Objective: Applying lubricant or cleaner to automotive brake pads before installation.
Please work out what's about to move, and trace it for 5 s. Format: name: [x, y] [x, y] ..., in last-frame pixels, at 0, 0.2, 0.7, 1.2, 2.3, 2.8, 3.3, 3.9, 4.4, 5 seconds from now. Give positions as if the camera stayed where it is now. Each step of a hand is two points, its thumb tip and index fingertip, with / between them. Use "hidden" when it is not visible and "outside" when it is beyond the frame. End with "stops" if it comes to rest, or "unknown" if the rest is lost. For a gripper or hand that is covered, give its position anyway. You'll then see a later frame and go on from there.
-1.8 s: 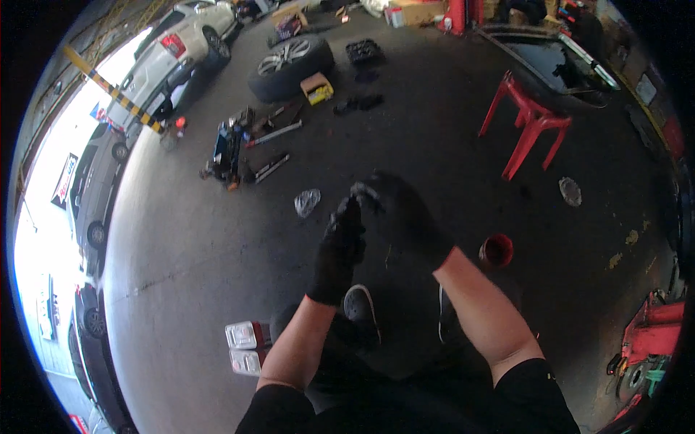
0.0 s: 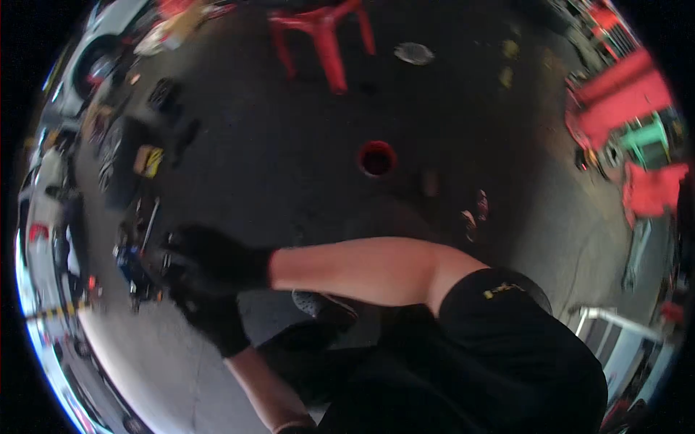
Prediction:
left hand: [206, 276]/[190, 257] [208, 265]/[184, 253] [189, 268]/[180, 252] [200, 271]/[189, 260] [207, 272]/[192, 258] [205, 273]/[191, 259] [195, 275]/[196, 252] [185, 291]/[189, 259] [190, 290]/[194, 260] [193, 289]/[203, 268]
right hand: [180, 275]/[161, 254] [169, 251]/[164, 237] [163, 247]/[164, 240] [168, 259]/[164, 245] [178, 256]/[175, 240] [179, 251]/[177, 244] [186, 266]/[179, 251] [188, 267]/[177, 255] [176, 235]/[168, 222] [411, 203]/[409, 203]

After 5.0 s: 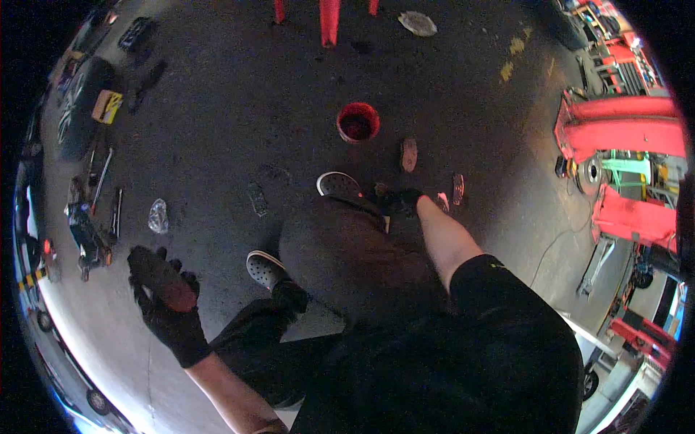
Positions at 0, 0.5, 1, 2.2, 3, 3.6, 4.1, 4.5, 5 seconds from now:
worn dark reddish brake pad: [163, 279] [160, 258] [175, 249] [123, 279] [118, 258] [126, 254] [137, 259] [142, 260] [152, 257]
gray brake pad with center groove: [381, 200] [385, 196] [389, 196] [156, 261] [146, 237] [152, 232] [158, 222] [164, 217] [167, 218]
left hand: [135, 278]/[145, 248] [134, 257]/[147, 233] [145, 251]/[157, 222] [121, 295]/[110, 245] [130, 272]/[131, 221] [137, 274]/[129, 221] [140, 268]/[138, 227] [140, 273]/[143, 240] [143, 271]/[149, 229]
right hand: [387, 176]/[384, 175] [380, 188]/[384, 186] [385, 193]/[393, 181] [139, 212]/[136, 195] [128, 206]/[131, 196] [134, 200]/[134, 198] [137, 178]/[134, 177] [142, 176]/[144, 165] [147, 188]/[152, 178]

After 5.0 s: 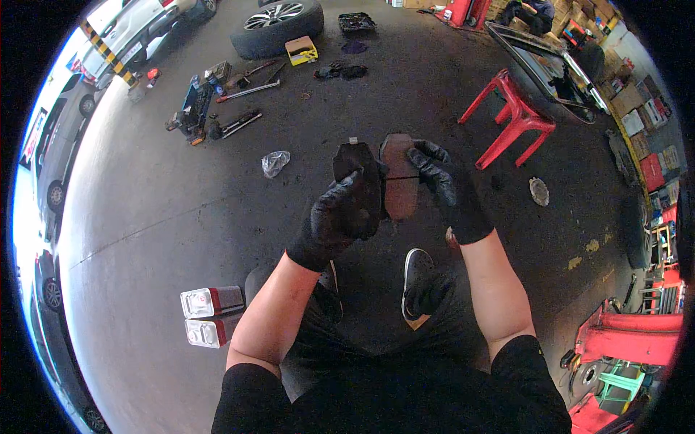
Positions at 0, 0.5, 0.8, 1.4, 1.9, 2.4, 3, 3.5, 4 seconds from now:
worn dark reddish brake pad: [357, 180] [343, 177] [340, 172] [328, 166] [319, 161] [311, 156] [368, 208] [370, 211] [366, 214]
gray brake pad with center groove: [400, 177] [400, 178] [392, 184] [353, 175] [341, 168] [337, 169] [392, 183] stops
left hand: [346, 179]/[370, 166] [348, 170]/[360, 157] [372, 185]/[368, 164] [352, 172]/[360, 167] [336, 165]/[343, 154] [337, 167]/[339, 145] [387, 234]/[378, 174] [389, 228]/[380, 176] [385, 229]/[382, 182]
right hand: [413, 153]/[404, 149] [415, 151]/[405, 142] [404, 159]/[396, 153] [385, 172]/[379, 163] [370, 214]/[363, 199] [371, 237]/[360, 230] [442, 161]/[427, 160] [431, 170]/[419, 170] [432, 173]/[421, 175]

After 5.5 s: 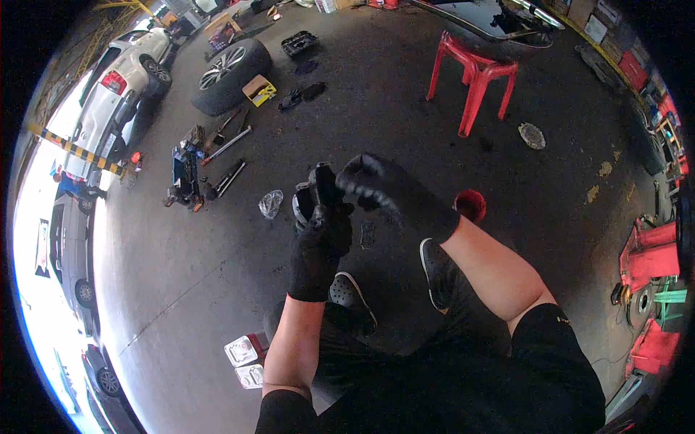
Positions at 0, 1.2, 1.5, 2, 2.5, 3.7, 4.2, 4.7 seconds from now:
worn dark reddish brake pad: [305, 204] [314, 211] [306, 205] [317, 203] [370, 258] hidden hidden hidden
gray brake pad with center groove: [326, 190] [357, 184] [355, 180] [372, 172] [421, 128] [336, 158] [274, 200] [270, 218]
left hand: [333, 209]/[327, 184] [293, 202]/[315, 188] [290, 200]/[310, 181] [307, 205]/[320, 187] [379, 253]/[376, 250] [341, 168]/[331, 146] [264, 193]/[272, 184] [260, 206]/[273, 200]
right hand: [350, 173]/[346, 177] [366, 183]/[349, 169] [370, 168]/[351, 170] [363, 179]/[362, 178] [426, 114]/[412, 112] [359, 149]/[366, 141] [331, 101]/[338, 101] [469, 265]/[469, 259]

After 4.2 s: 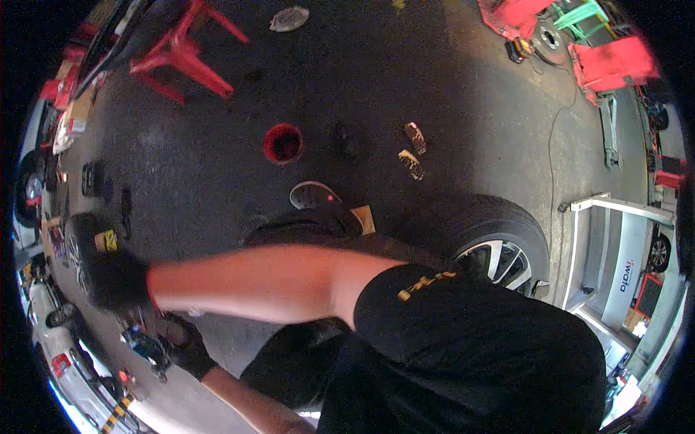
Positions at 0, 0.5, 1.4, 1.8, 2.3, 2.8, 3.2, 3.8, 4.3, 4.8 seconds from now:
gray brake pad with center groove: [169, 330] [181, 341] [192, 351] [194, 344] [194, 347] [188, 349] [170, 320] [187, 329] stops
tan piece of sandpaper: [364, 220] [364, 220] [364, 220] [384, 203] [388, 202] [370, 190] [129, 298] [176, 372] [160, 358] [170, 356]
left hand: [160, 336]/[157, 323] [169, 345]/[170, 330] [181, 357]/[179, 343] [182, 348]/[181, 335] [181, 352]/[184, 334] [173, 365]/[173, 346] [154, 338]/[158, 306] [175, 334]/[174, 317] [176, 340]/[174, 318] [173, 348]/[172, 312]
right hand: [96, 277]/[99, 269] [343, 182]/[341, 174] [357, 214]/[354, 206] [384, 191]/[384, 182] [396, 180]/[391, 172] [367, 193]/[363, 181] [146, 229]/[132, 233] [202, 326]/[169, 334] [197, 312]/[165, 323] [204, 310]/[169, 324]

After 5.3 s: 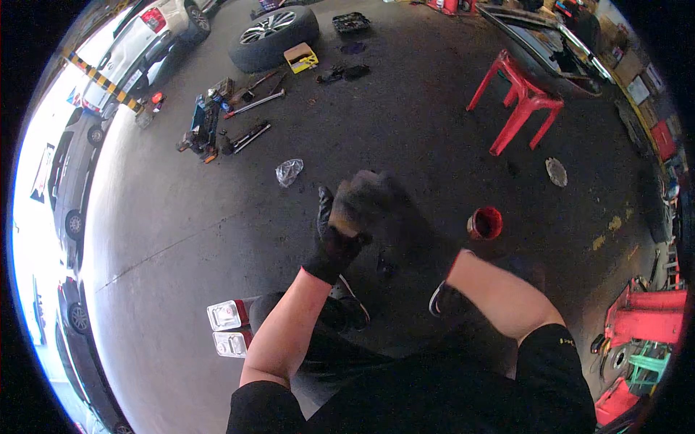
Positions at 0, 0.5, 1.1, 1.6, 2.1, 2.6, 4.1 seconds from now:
gray brake pad with center groove: [350, 206] [355, 196] [354, 205] [362, 210] [359, 212] [354, 206] [363, 203]
tan piece of sandpaper: [345, 217] [342, 212] [371, 172] [375, 178] [367, 185] [360, 180] [397, 148]
left hand: [322, 187]/[365, 181] [377, 218]/[375, 196] [324, 188]/[364, 188] [328, 191]/[369, 191] [318, 181]/[373, 185] [318, 180]/[369, 183] [334, 196]/[372, 187]
right hand: [367, 221]/[351, 196] [361, 222]/[344, 206] [395, 196]/[375, 160] [400, 197]/[379, 163] [378, 217]/[360, 189] [372, 219]/[355, 192] [407, 173]/[393, 147]

